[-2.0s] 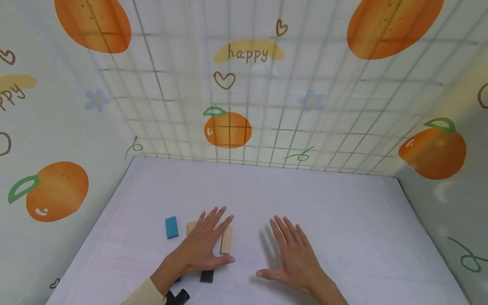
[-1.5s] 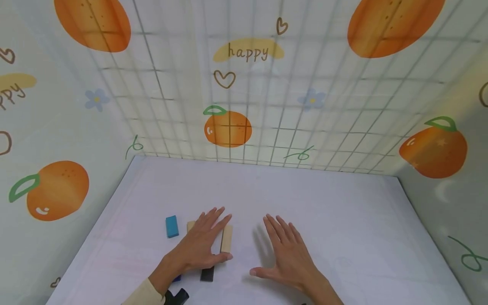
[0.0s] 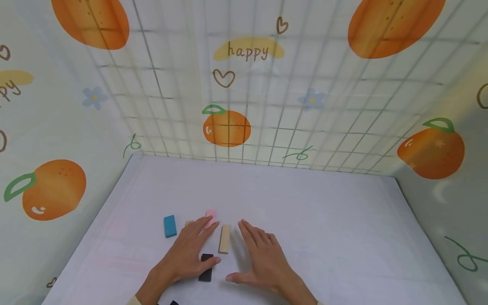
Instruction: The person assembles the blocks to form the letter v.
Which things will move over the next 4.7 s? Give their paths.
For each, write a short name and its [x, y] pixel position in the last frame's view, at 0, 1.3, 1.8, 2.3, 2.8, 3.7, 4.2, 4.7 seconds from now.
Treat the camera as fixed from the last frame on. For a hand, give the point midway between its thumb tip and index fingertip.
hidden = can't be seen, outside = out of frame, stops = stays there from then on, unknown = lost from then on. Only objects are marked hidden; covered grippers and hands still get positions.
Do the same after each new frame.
left hand: [236, 236] [221, 240] [216, 242] [211, 247] [209, 253] [205, 258] [203, 259] [200, 261]
right hand: [249, 243] [234, 247] [232, 248] [228, 251] [224, 253] [221, 256] stops

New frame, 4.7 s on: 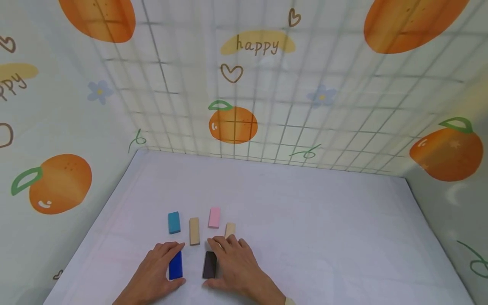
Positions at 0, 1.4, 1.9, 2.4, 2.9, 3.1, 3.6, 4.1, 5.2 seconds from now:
black block: [210, 264] [209, 264] [210, 264] [211, 261] [212, 258] [213, 257] [220, 254] [233, 252] [258, 249]
right hand: [223, 256] [226, 260] [226, 260] [226, 257] [228, 255] [229, 254] [235, 251] [248, 248] [272, 247]

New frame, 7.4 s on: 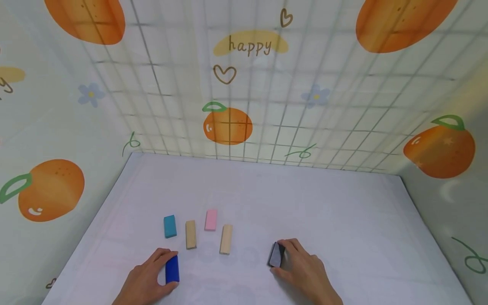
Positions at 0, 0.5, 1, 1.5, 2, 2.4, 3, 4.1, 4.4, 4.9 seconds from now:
dark blue block: [172, 269] [172, 270] [172, 270] [172, 270] [173, 270] [173, 270] [173, 269] [201, 254] [214, 251] [232, 251]
left hand: [198, 265] [198, 265] [198, 266] [198, 267] [199, 268] [199, 268] [200, 267] [225, 250] [237, 247] [254, 247]

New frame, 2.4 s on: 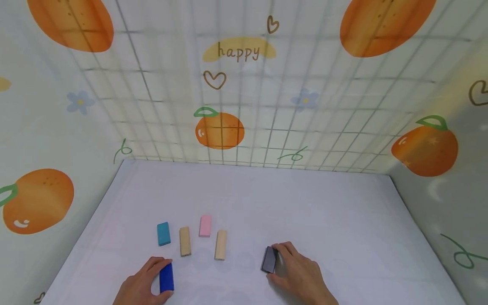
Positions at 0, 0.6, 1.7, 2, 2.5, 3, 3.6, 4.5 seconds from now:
dark blue block: [166, 277] [166, 277] [195, 260] [208, 256] [226, 255] [239, 254] [249, 253] [254, 257]
left hand: [193, 274] [194, 274] [219, 255] [231, 251] [248, 251] [260, 250] [269, 249] [273, 252]

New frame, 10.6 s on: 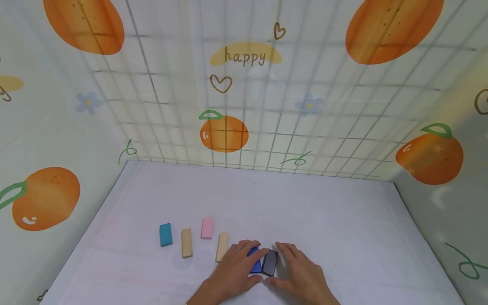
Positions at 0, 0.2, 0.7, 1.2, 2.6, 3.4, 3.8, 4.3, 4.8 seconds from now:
light wooden block: [222, 247] [222, 247] [222, 247] [222, 247] [222, 247] [224, 248] [223, 247] [226, 244] [232, 239]
left hand: [281, 259] [280, 258] [269, 254] [252, 247] [241, 245] [241, 244] [241, 243] [243, 240] [249, 235]
right hand: [285, 257] [283, 256] [280, 255] [277, 258] [273, 261] stops

